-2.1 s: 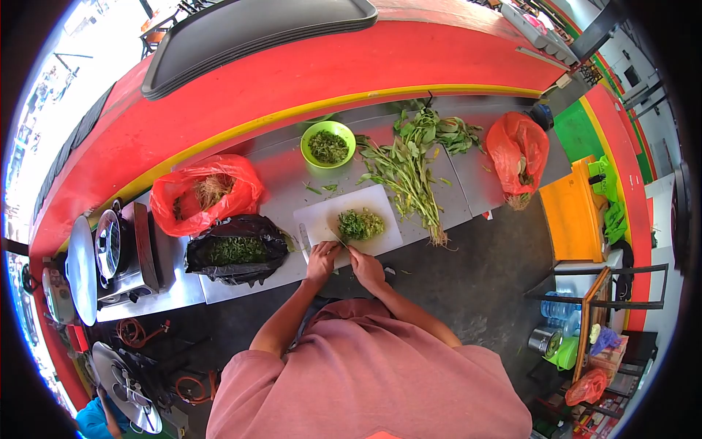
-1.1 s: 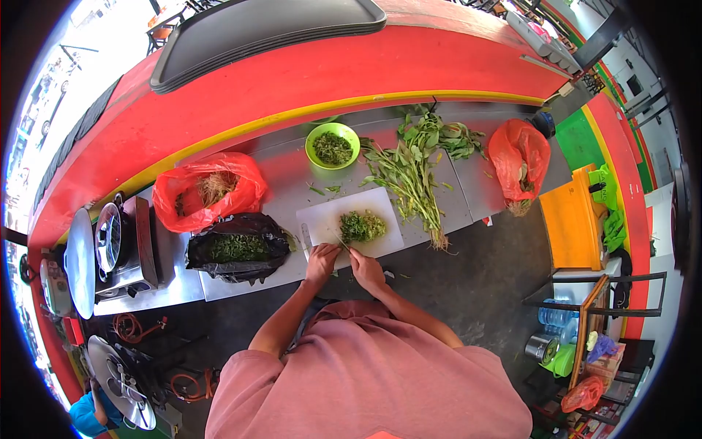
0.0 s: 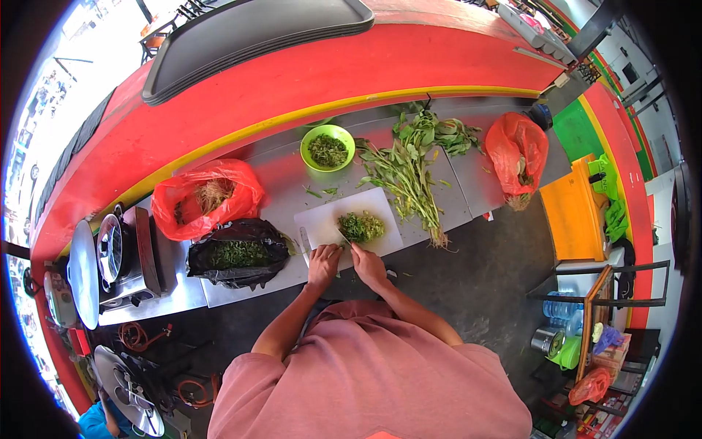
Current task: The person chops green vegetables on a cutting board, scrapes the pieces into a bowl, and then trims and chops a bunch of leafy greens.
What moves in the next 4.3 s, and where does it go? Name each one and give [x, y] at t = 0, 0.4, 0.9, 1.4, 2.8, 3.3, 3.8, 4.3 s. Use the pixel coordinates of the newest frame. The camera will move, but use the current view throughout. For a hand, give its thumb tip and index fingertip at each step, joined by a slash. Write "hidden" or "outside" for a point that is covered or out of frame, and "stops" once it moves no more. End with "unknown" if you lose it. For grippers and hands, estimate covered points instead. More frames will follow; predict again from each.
left hand: [336, 254]/[340, 246] [336, 255]/[341, 248] [335, 256]/[339, 249] [333, 262]/[339, 249] [339, 268]/[338, 251] [344, 265]/[338, 246] stops

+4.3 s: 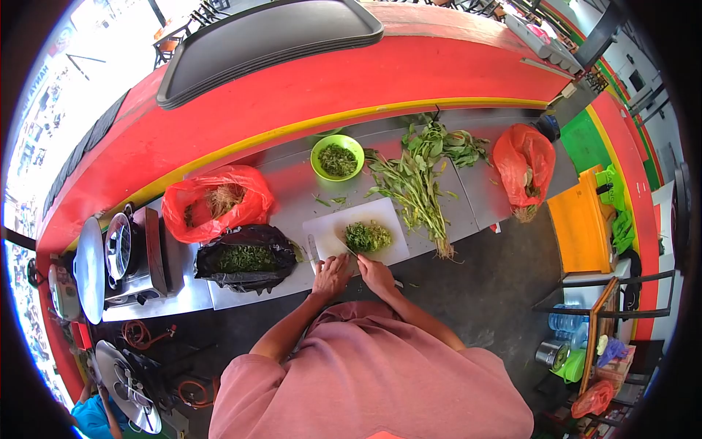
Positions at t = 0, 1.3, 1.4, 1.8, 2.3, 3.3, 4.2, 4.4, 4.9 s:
kitchen knife: [350, 249] [353, 251] [350, 250] [354, 248] [352, 251] [364, 239] [398, 248] [390, 243] [393, 229]
right hand: [359, 259]/[359, 253] [359, 260]/[360, 254] [360, 262]/[361, 257] [360, 259]/[361, 253] [361, 262]/[362, 255] [368, 251]/[370, 245] [399, 262]/[401, 255] [391, 260]/[394, 254] [400, 241]/[398, 235]

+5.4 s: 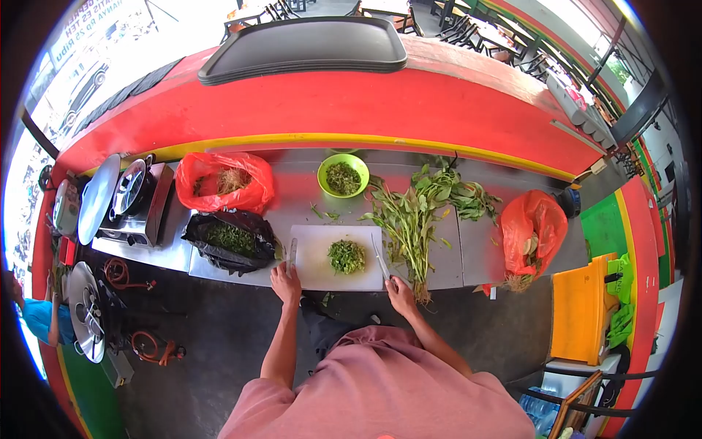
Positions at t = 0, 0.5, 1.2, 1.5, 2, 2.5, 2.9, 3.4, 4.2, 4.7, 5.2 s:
kitchen knife: [381, 260] [381, 261] [381, 239] [340, 215] [308, 212] [303, 199] [316, 188] [313, 195] [324, 196] [305, 182] [326, 185]
white cutting board: [337, 258] [335, 260] [316, 234] [305, 212] [308, 208] [304, 203] [302, 203] [295, 201] [293, 201] [301, 195] [295, 198]
pile of chopped greens: [347, 257] [349, 259] [328, 227] [315, 202] [320, 199] [317, 189] [325, 186] [317, 183] [317, 179] [326, 177] [337, 176]
left hand: [293, 264]/[284, 261] [295, 259]/[292, 269] [281, 242]/[280, 251] [274, 215]/[272, 225] [280, 219]/[278, 229] [278, 220]/[279, 230] [280, 220]/[280, 230] [276, 218]/[276, 227] [275, 218]/[276, 228] [284, 215]/[286, 225] [283, 215]/[286, 225]
right hand: [386, 279]/[390, 275] [381, 281]/[386, 275] [382, 264]/[381, 260] [357, 239]/[358, 238] [323, 225]/[327, 220] [315, 214]/[318, 211] [324, 200]/[328, 199] [323, 212]/[327, 210] [336, 212]/[341, 207] [314, 198]/[318, 197] [329, 194]/[332, 193]

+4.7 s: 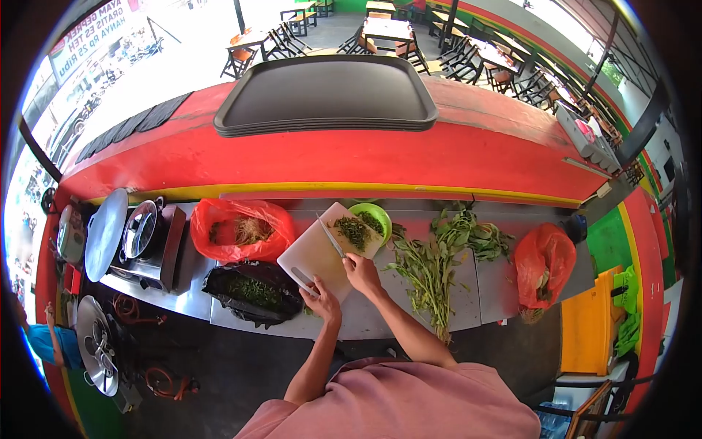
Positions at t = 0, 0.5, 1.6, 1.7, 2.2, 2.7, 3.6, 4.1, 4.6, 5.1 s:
kitchen knife: [333, 240] [353, 240] [348, 233] [354, 232] [353, 241] [360, 241] [413, 285] [402, 308] [402, 316] [442, 303]
white cutting board: [329, 254] [323, 256] [322, 250] [321, 251] [321, 249] [316, 249] [355, 309] [360, 307] stops
pile of chopped greens: [352, 232] [362, 228] stops
left hand: [314, 274]/[315, 282] [313, 274]/[315, 282] [316, 271]/[315, 279] [315, 271]/[315, 279] [312, 271]/[315, 279] [306, 269]/[310, 278] [319, 312]/[317, 318] [344, 335]/[322, 306] [340, 338]/[330, 311] [353, 330]/[335, 306]
right hand: [343, 257]/[346, 254] [357, 250]/[358, 247] [354, 244]/[358, 240] [358, 243]/[363, 238] [361, 258]/[363, 253] [373, 258]/[374, 255] [409, 301]/[413, 310] [402, 328]/[409, 319] [404, 337]/[410, 328] [439, 318]/[448, 319]

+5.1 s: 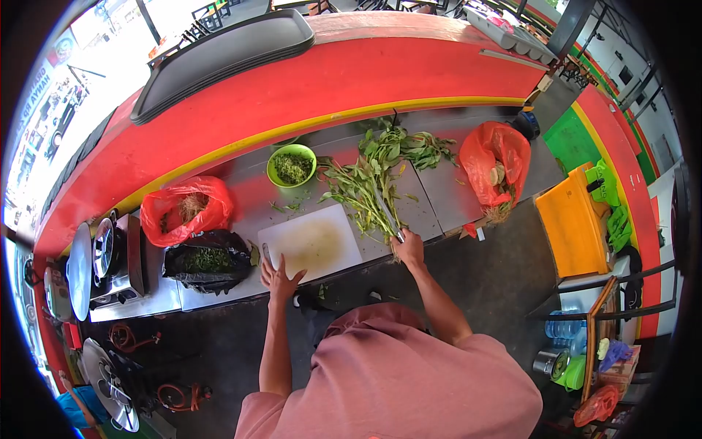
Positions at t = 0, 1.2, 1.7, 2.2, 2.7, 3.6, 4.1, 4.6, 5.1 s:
kitchen knife: [389, 218] [393, 197] [407, 203] [366, 229] [317, 230] [400, 202] [388, 205] [330, 246] [326, 256]
single leafy green stalk: hidden [347, 188] [312, 190] [292, 244] [285, 242] [307, 223] [306, 227] stops
left hand: [305, 270]/[281, 251] [376, 210]/[373, 207] [345, 216]/[344, 212] [316, 248]/[309, 248] [317, 245]/[312, 249] [319, 250]/[314, 250] [313, 254]/[311, 253] [311, 256]/[310, 258] [312, 257]/[310, 259]
right hand: [391, 234]/[401, 234] [384, 230]/[388, 233] [400, 217]/[402, 223] [368, 251]/[374, 249] [327, 250]/[336, 247] [385, 221]/[388, 224] [379, 226]/[387, 231] [344, 256]/[339, 255] [341, 262]/[336, 263]

